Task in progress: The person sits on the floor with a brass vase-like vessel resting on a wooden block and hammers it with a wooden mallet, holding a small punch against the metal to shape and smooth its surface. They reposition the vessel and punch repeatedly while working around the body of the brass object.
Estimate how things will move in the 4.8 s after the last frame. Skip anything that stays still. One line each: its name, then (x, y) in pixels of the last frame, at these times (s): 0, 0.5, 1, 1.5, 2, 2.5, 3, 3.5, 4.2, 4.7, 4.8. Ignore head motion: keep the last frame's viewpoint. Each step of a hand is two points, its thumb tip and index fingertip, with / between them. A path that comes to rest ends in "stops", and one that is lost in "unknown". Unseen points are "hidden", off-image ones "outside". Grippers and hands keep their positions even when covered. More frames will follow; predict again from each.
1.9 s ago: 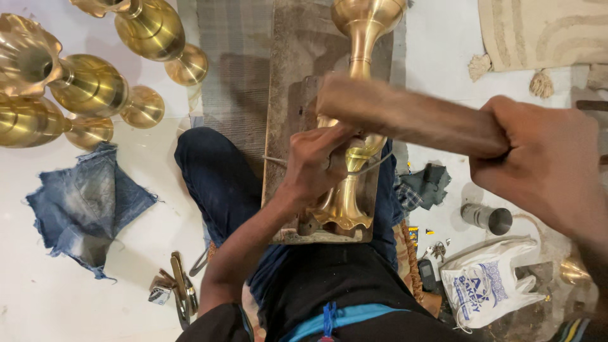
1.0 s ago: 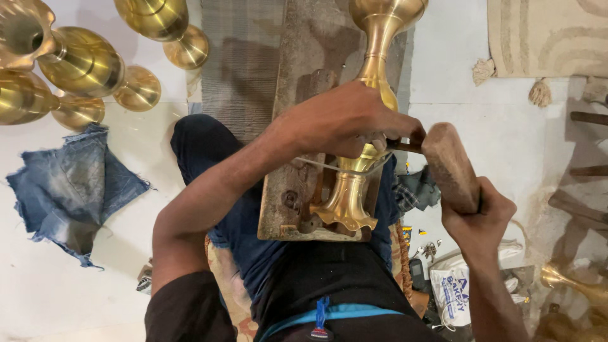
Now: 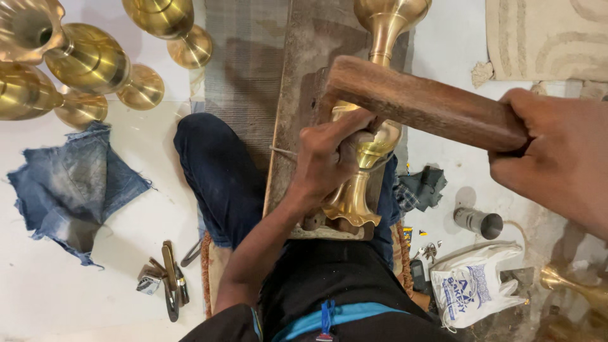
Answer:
wooden mallet stick: (429, 106) (426, 119) (465, 141) (476, 159) (505, 90) (412, 103) (390, 83) (443, 115) (474, 131) (475, 72) (422, 103)
small metal punch: (374, 124) (386, 124) (400, 124) (405, 136) (387, 118) (367, 118) (349, 118) (366, 123) (391, 130) (377, 117) (373, 117)
left hand: (361, 139)/(372, 112) (355, 134)/(372, 122) (384, 142)/(406, 115) (377, 139)/(412, 124) (368, 136)/(390, 106) (350, 129)/(359, 106) (346, 128)/(346, 107) (352, 149)/(372, 123) (361, 137)/(398, 112) (360, 132)/(377, 109) (356, 129)/(370, 106)
right hand: (496, 160)/(503, 143) (487, 162)/(499, 146) (452, 183)/(465, 174) (470, 189)/(482, 188) (493, 162)/(505, 151) (494, 147)/(493, 121) (473, 122)/(478, 98) (478, 162)/(488, 132) (489, 161)/(499, 149) (472, 151)/(484, 134) (484, 155)/(488, 129)

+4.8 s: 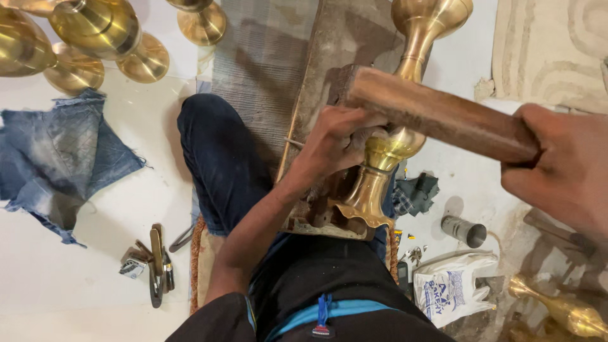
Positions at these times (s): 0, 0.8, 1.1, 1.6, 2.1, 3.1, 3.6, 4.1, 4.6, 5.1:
wooden mallet stick: (447, 116) (387, 69) (307, 159) (530, 309) (343, 249) (419, 188) (411, 189) (425, 186) (419, 205) (424, 204)
small metal punch: (399, 124) (368, 121) (345, 107) (332, 105) (323, 104) (380, 144) (437, 155) (438, 164) (423, 159) (423, 168)
left hand: (377, 133)/(398, 112) (365, 130)/(358, 112) (354, 118)/(337, 92) (342, 116)/(327, 93) (336, 112)/(316, 90) (389, 164)/(388, 137) (402, 169)/(457, 150) (407, 162)/(446, 157) (386, 159)/(434, 150) (395, 158)/(433, 160)
right hand: (502, 173)/(508, 149) (486, 123)/(488, 92) (375, 222)/(357, 190) (464, 325)/(441, 305) (395, 250)/(403, 215) (373, 226)/(380, 220) (386, 216)/(392, 215) (420, 218)/(429, 215) (388, 226)/(395, 226) (386, 222)/(393, 223)

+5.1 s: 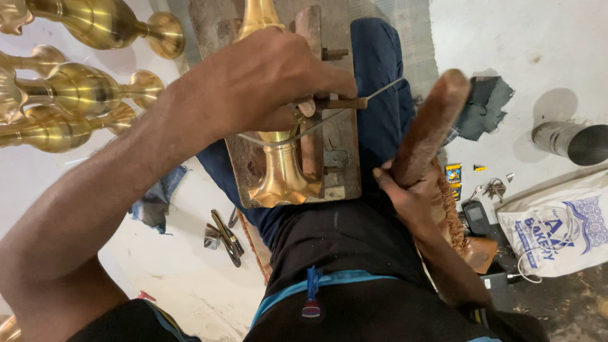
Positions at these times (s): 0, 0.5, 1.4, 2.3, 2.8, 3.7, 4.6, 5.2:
wooden mallet stick: (429, 130) (393, 124) (422, 72) (403, 141) (408, 137) (514, 43) (384, 68) (422, 107)
small metal punch: (339, 104) (337, 99) (298, 98) (332, 90) (332, 102) (311, 91) (300, 91) (320, 85)
left hand: (297, 107)/(346, 88) (294, 119)/(347, 84) (267, 128)/(279, 95) (307, 103)/(339, 73) (293, 95)/(345, 83) (276, 112)/(295, 76) (283, 123)/(275, 97) (286, 85)/(321, 58)
right hand: (377, 169)/(387, 167) (394, 160)/(402, 154) (454, 131)/(464, 110) (382, 179)/(392, 173) (403, 165)/(414, 166) (440, 115)/(447, 111) (402, 110)/(418, 93) (386, 158)/(396, 155)

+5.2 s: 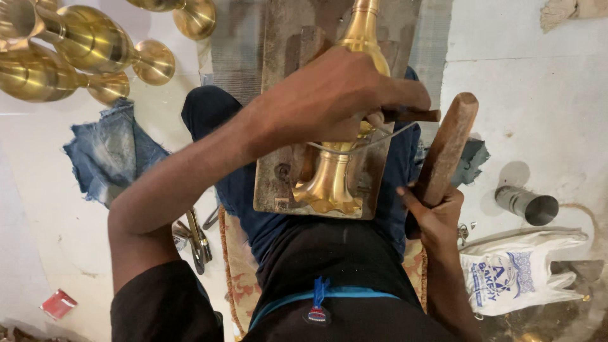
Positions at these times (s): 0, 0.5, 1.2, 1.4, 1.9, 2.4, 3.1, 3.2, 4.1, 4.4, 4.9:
wooden mallet stick: (445, 155) (548, 157) (475, 97) (443, 95) (405, 81) (517, 136) (482, 145) (515, 148) (471, 80) (428, 69) (472, 113)
small metal punch: (412, 116) (415, 119) (389, 108) (364, 109) (355, 108) (405, 117) (407, 117) (406, 117) (366, 98) (352, 95) (385, 103)
left hand: (373, 106)/(426, 95) (367, 105)/(425, 99) (355, 126)/(387, 86) (354, 126)/(372, 83) (344, 132)/(354, 91) (358, 123)/(406, 101) (367, 105)/(420, 98) (362, 102)/(419, 100) (344, 130)/(361, 92) (335, 114)/(344, 89) (362, 121)/(395, 90)
right hand: (402, 191)/(412, 190) (454, 167)/(468, 190) (490, 138)/(505, 128) (502, 133)/(519, 113) (497, 138)/(516, 110) (464, 150)/(479, 152) (455, 169)/(462, 175) (461, 165)/(467, 171) (493, 142)/(504, 127) (522, 142)/(543, 116) (469, 160)/(483, 153)

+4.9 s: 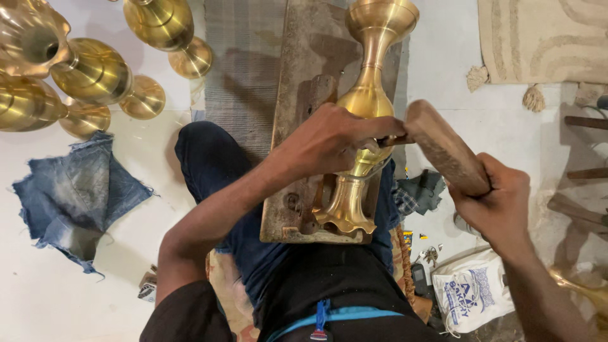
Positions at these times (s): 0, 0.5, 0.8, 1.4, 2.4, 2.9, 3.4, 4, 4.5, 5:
wooden mallet stick: (448, 150) (453, 161) (507, 126) (426, 86) (469, 141) (504, 145) (446, 121) (372, 75) (347, 232) (390, 184)
small metal punch: (393, 141) (390, 145) (393, 139) (364, 127) (386, 134) (389, 142) (360, 131) (343, 131) (303, 159) (331, 179)
left hand: (371, 155)/(404, 131) (374, 153)/(407, 137) (359, 148)/(399, 127) (349, 142)/(359, 117) (374, 156)/(392, 125) (361, 147)/(397, 128) (347, 141)/(360, 115) (328, 140)/(332, 122) (312, 165)/(295, 149) (340, 192)/(326, 166)
right hand: (450, 186)/(460, 180) (465, 183)/(476, 178) (471, 170)/(482, 166) (466, 145)/(478, 127) (455, 179)/(465, 170) (468, 167)/(478, 164) (488, 157)/(495, 140) (466, 115)/(466, 84) (370, 242)/(367, 218) (361, 221)/(365, 213)

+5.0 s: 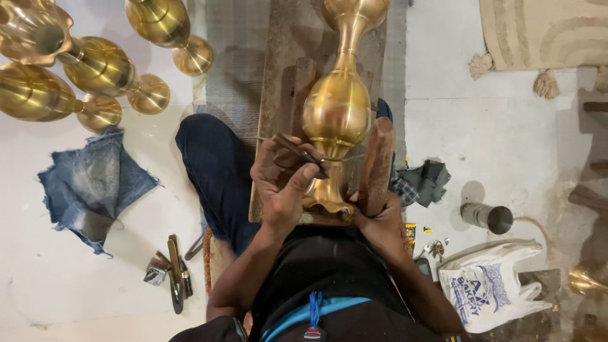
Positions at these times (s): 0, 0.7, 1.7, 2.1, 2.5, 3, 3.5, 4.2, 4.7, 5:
wooden mallet stick: (377, 169) (426, 177) (391, 168) (388, 167) (413, 169) (428, 148) (417, 126) (410, 96) (469, 146) (412, 160)
small metal punch: (302, 155) (375, 128) (382, 144) (382, 138) (390, 138) (388, 131) (387, 123) (364, 116) (393, 134) (390, 128)
brass vase: (337, 106) (342, 95) stops
left hand: (311, 167)/(297, 142) (342, 151)/(379, 114) (355, 143)/(392, 130) (350, 136)/(391, 127) (362, 133)/(395, 127) (354, 133)/(388, 117) (359, 146)/(398, 114) (340, 150)/(367, 106) (352, 142)/(392, 124) (349, 134)/(394, 117)
right hand: (348, 206)/(353, 199) (367, 197)/(378, 194) (381, 203)/(387, 201) (366, 207)/(373, 204) (383, 197)/(389, 195) (394, 183)/(402, 176) (414, 164)/(421, 157) (436, 146)/(445, 134) (410, 169)/(416, 175) (384, 195)/(391, 190)

